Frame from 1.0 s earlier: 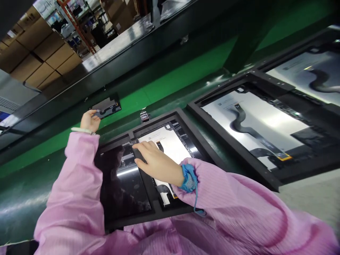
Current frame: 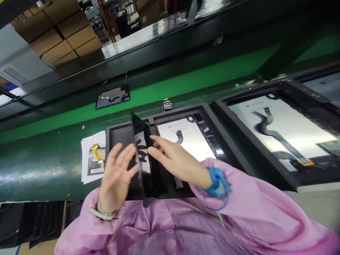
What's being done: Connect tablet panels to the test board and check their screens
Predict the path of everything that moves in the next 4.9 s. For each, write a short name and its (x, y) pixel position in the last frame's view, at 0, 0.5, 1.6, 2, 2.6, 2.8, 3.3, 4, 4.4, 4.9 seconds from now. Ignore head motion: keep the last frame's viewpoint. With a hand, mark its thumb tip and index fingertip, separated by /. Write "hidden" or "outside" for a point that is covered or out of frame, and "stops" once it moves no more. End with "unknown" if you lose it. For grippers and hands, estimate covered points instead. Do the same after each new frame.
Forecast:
tablet panel with black ribbon cable: (142, 159) (155, 150) (137, 155) (132, 153) (130, 152) (133, 152) (137, 152) (139, 151) stops
orange test board flex cable: (96, 151) (96, 151) (89, 143) (100, 138) (113, 149) (115, 152) (116, 155) (117, 155) (116, 155) (112, 155)
left hand: (119, 169)/(121, 146) (104, 175)/(110, 175) (91, 141)/(98, 144) (100, 139)/(104, 145) (112, 148)/(113, 153) (114, 152)/(115, 155) (116, 154)/(116, 157) stops
right hand: (147, 148)/(149, 140) (163, 145)/(156, 133) (130, 152)/(132, 153) (118, 157)/(131, 156) (116, 155)/(125, 160) (118, 157)/(125, 160) (121, 155)/(125, 160) (122, 155)/(126, 161) (121, 156)/(125, 161) (119, 157)/(124, 162)

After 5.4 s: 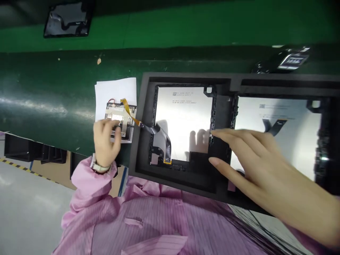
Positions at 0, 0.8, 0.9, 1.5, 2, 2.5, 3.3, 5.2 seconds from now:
tablet panel with black ribbon cable: (182, 126) (182, 126) (182, 126) (182, 126) (182, 126) (182, 126) (140, 132) (167, 123)
left hand: (118, 127)/(121, 122) (139, 149)/(141, 134) (157, 159)/(153, 141) (163, 162)/(155, 140) (166, 165)/(157, 139) (167, 168)/(156, 141) (131, 124)/(122, 93) (122, 130)/(144, 117)
right hand: (210, 160)/(205, 135) (198, 165)/(206, 141) (200, 164)/(206, 139) (224, 166)/(222, 130) (240, 144)/(228, 116) (228, 135)/(219, 114) (164, 163)/(155, 125) (195, 175)/(195, 152)

